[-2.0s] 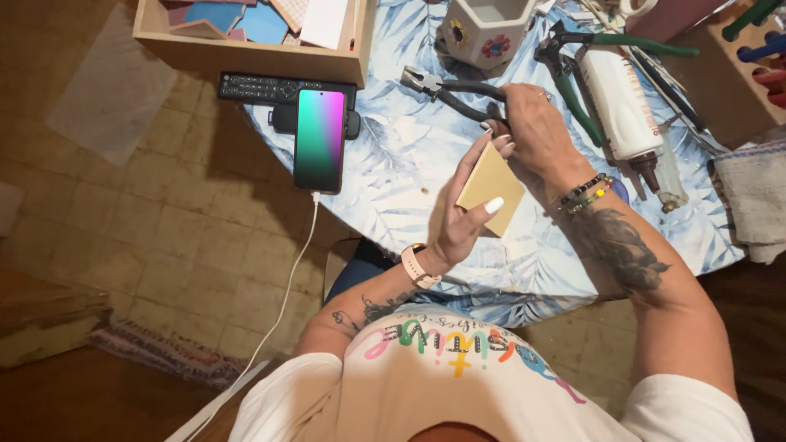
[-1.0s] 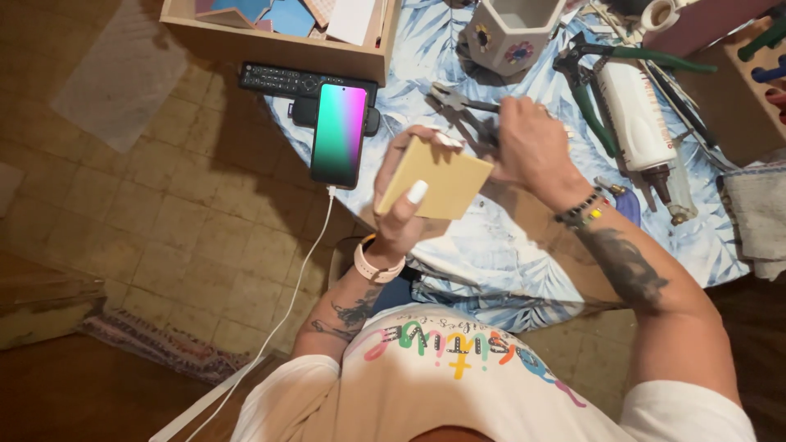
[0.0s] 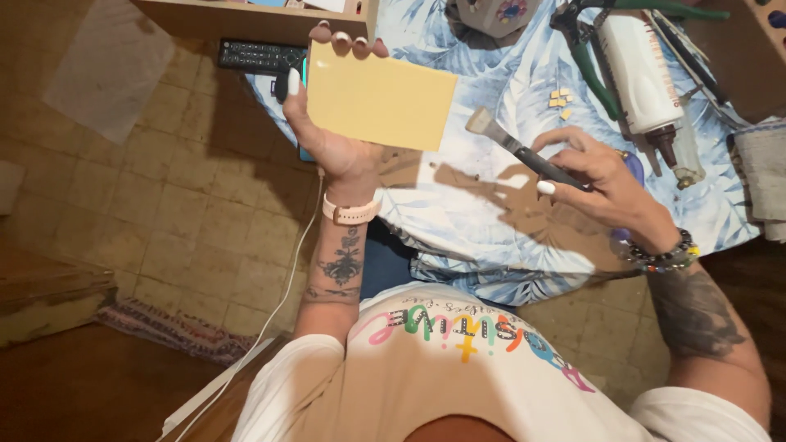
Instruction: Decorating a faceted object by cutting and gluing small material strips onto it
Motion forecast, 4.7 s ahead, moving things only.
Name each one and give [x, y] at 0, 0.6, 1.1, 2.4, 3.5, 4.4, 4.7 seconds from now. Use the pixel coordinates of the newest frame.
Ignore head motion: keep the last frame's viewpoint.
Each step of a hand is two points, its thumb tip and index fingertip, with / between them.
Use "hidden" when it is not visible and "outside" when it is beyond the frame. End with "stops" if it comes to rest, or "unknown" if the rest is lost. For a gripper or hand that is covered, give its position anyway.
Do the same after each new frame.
yellow rectangular tile: [378, 98] [391, 95] [402, 99] [408, 101] [413, 97] [422, 99] [427, 101]
black-handled pliers: [526, 153] [512, 165] [504, 169] [490, 172] [487, 167] [492, 171] [494, 172]
left hand: [298, 88]/[324, 39] [306, 68]/[339, 37] [318, 79]/[352, 43] [331, 91]/[367, 29] [326, 72]/[381, 53] [331, 70]/[392, 56] [337, 66]/[399, 59]
right hand: [542, 188]/[537, 177] [536, 195]/[517, 188] [525, 196]/[507, 191] [511, 199]/[520, 194] [526, 193]/[517, 188] [525, 199]/[520, 193] [531, 201]/[521, 192]

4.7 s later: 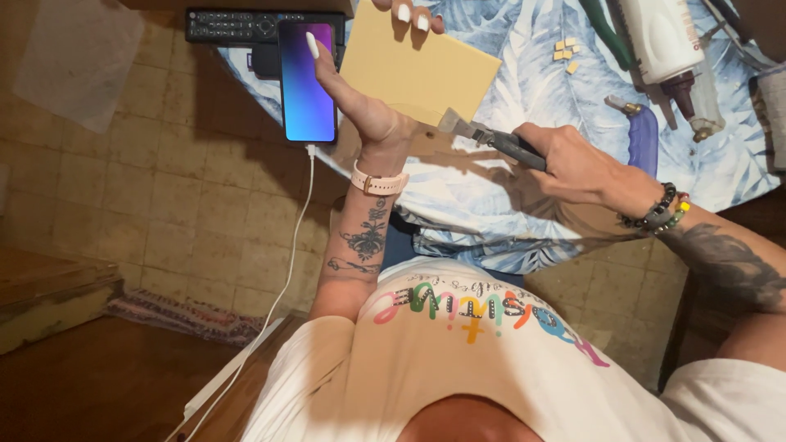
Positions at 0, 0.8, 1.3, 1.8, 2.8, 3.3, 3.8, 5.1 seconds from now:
yellow rectangular tile: [419, 66] [430, 57] [450, 63] [564, 78] [516, 77] [428, 90] [411, 88] [433, 94]
black-handled pliers: [496, 139] [523, 147] [577, 119] [651, 51] [664, 36] [555, 67] [563, 115] [534, 126]
left hand: [313, 34]/[382, 19] [344, 27]/[402, 4] [427, 52]/outside [572, 104]/outside [386, 121]/[473, 22] [364, 72]/[427, 33] [331, 67]/[402, 14] [368, 62]/[434, 43]
right hand: [536, 167]/[525, 159] [550, 176]/[525, 145] [585, 156]/[584, 162] [572, 110]/[620, 55] [565, 101]/[595, 68] [530, 120]/[552, 88] [565, 153]/[577, 150] [553, 157]/[552, 151]

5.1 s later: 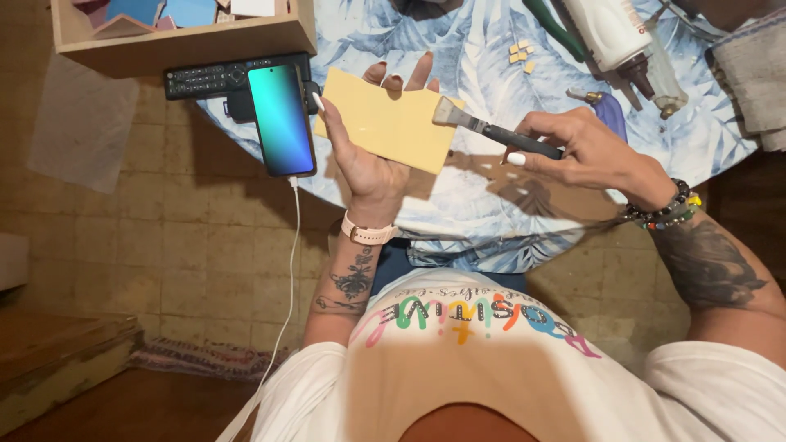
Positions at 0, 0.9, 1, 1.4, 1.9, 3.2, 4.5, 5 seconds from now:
yellow rectangular tile: [388, 120] [385, 125] [384, 126] [388, 131] [382, 136] [383, 133] [370, 6] [369, 23]
black-handled pliers: [497, 133] [492, 138] [491, 138] [489, 143] [484, 150] [479, 166] [530, 173] [531, 149]
left hand: [323, 101]/[380, 75] [320, 106]/[375, 91] [320, 106]/[375, 93] [316, 120]/[376, 110] [308, 129]/[374, 121] [319, 111]/[393, 81] outside unknown
right hand: [519, 159]/[519, 153] [511, 166]/[518, 157] [510, 167]/[521, 158] [518, 165]/[515, 154] [522, 174]/[512, 170] [498, 195]/[480, 190] [547, 190]/[514, 182] [552, 175]/[516, 163]

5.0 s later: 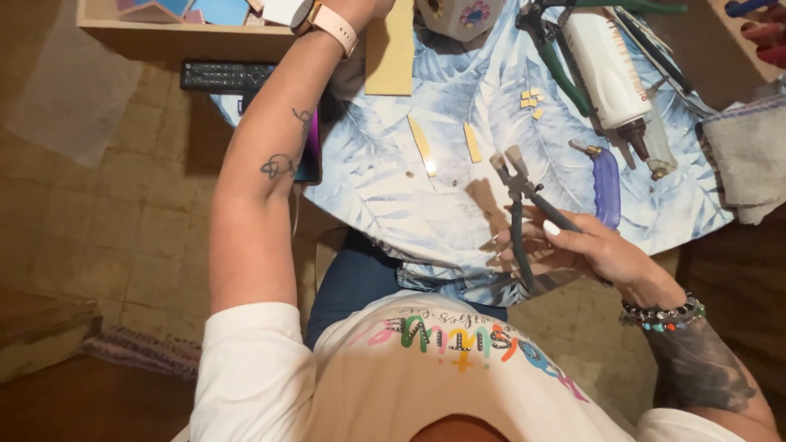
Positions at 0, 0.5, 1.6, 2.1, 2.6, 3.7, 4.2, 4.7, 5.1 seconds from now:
yellow rectangular tile: [393, 69] [392, 97] stops
black-handled pliers: [528, 206] [444, 115] stops
green-handled tile nippers: [562, 34] [562, 34] [562, 34] [562, 34] hidden [530, 201] [543, 203] [539, 209] [542, 210]
long yellow tile strip: [421, 145] [421, 145] [428, 175] [437, 187] [433, 183] [435, 181] [466, 194] [469, 203] [475, 202]
right hand: [544, 233]/[511, 213] [451, 137]/[443, 103] [580, 176]/[573, 163] unknown

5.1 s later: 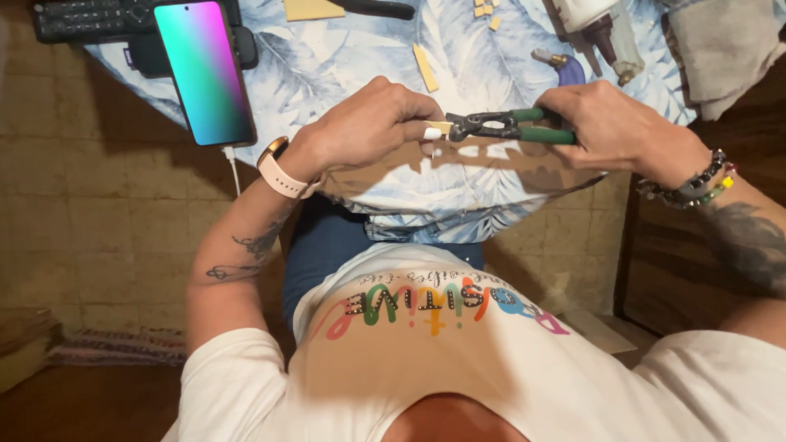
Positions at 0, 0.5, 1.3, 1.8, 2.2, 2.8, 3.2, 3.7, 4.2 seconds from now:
green-handled tile nippers: [508, 125] [508, 131] [533, 123] [528, 130] [498, 138] [497, 137] [497, 138] [500, 138] [522, 122]
long yellow tile strip: [435, 126] [438, 132] [433, 101] [412, 98] [408, 111] [411, 117] [412, 115] stops
left hand: [436, 126]/[431, 150] [438, 128]/[435, 151] [433, 105]/[442, 116] [412, 87]/[403, 83] [408, 105]/[383, 102] [407, 109]/[392, 109] [410, 113]/[397, 103] [429, 115]/[451, 102] [429, 113]/[452, 104]
right hand: [538, 139]/[554, 131] [531, 143]/[558, 132] [547, 142]/[544, 141] [541, 164]/[538, 153] [528, 166]/[515, 155] [523, 173]/[513, 139] [524, 173]/[518, 150] [523, 160]/[533, 164] [517, 157]/[530, 150]

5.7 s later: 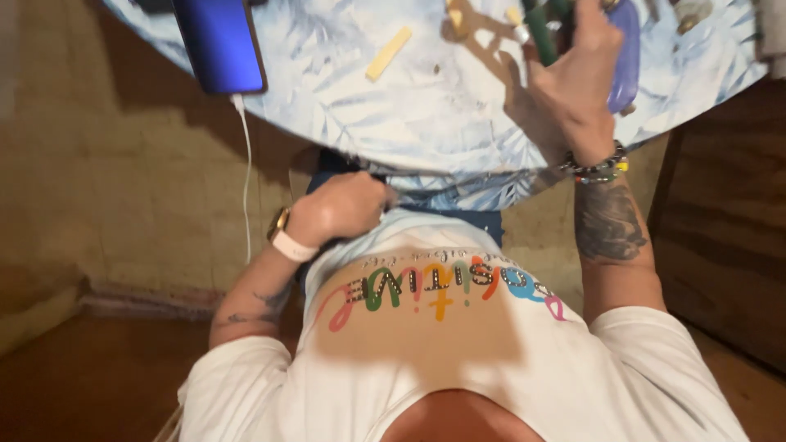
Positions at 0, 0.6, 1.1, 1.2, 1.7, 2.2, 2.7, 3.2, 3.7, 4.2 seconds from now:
green-handled tile nippers: [543, 27] [563, 89] [661, 56] [665, 43] [620, 42] [582, 38] outside [550, 27] [546, 35] [565, 51]
short yellow tile strip: [459, 4] [459, 4] [459, 4] [459, 4] [456, 24] [464, 2] outside [454, 30] [454, 40] [484, 49]
left hand: [363, 206]/[386, 209] [368, 179]/[386, 171] [421, 80]/[445, 53] [425, 33]/[458, 2] [453, 13]/outside outside outside [440, 26]/[453, 37] [444, 34]/[453, 45] [471, 45]/[484, 55]
right hand: [531, 34]/[546, 10] [536, 88]/[544, 72] [578, 97]/[581, 80] [577, 97]/[581, 81] [557, 92]/[555, 66] [600, 65]/[581, 34] [594, 31]/outside [596, 50]/outside [590, 49]/[585, 11] [605, 62]/[623, 60]

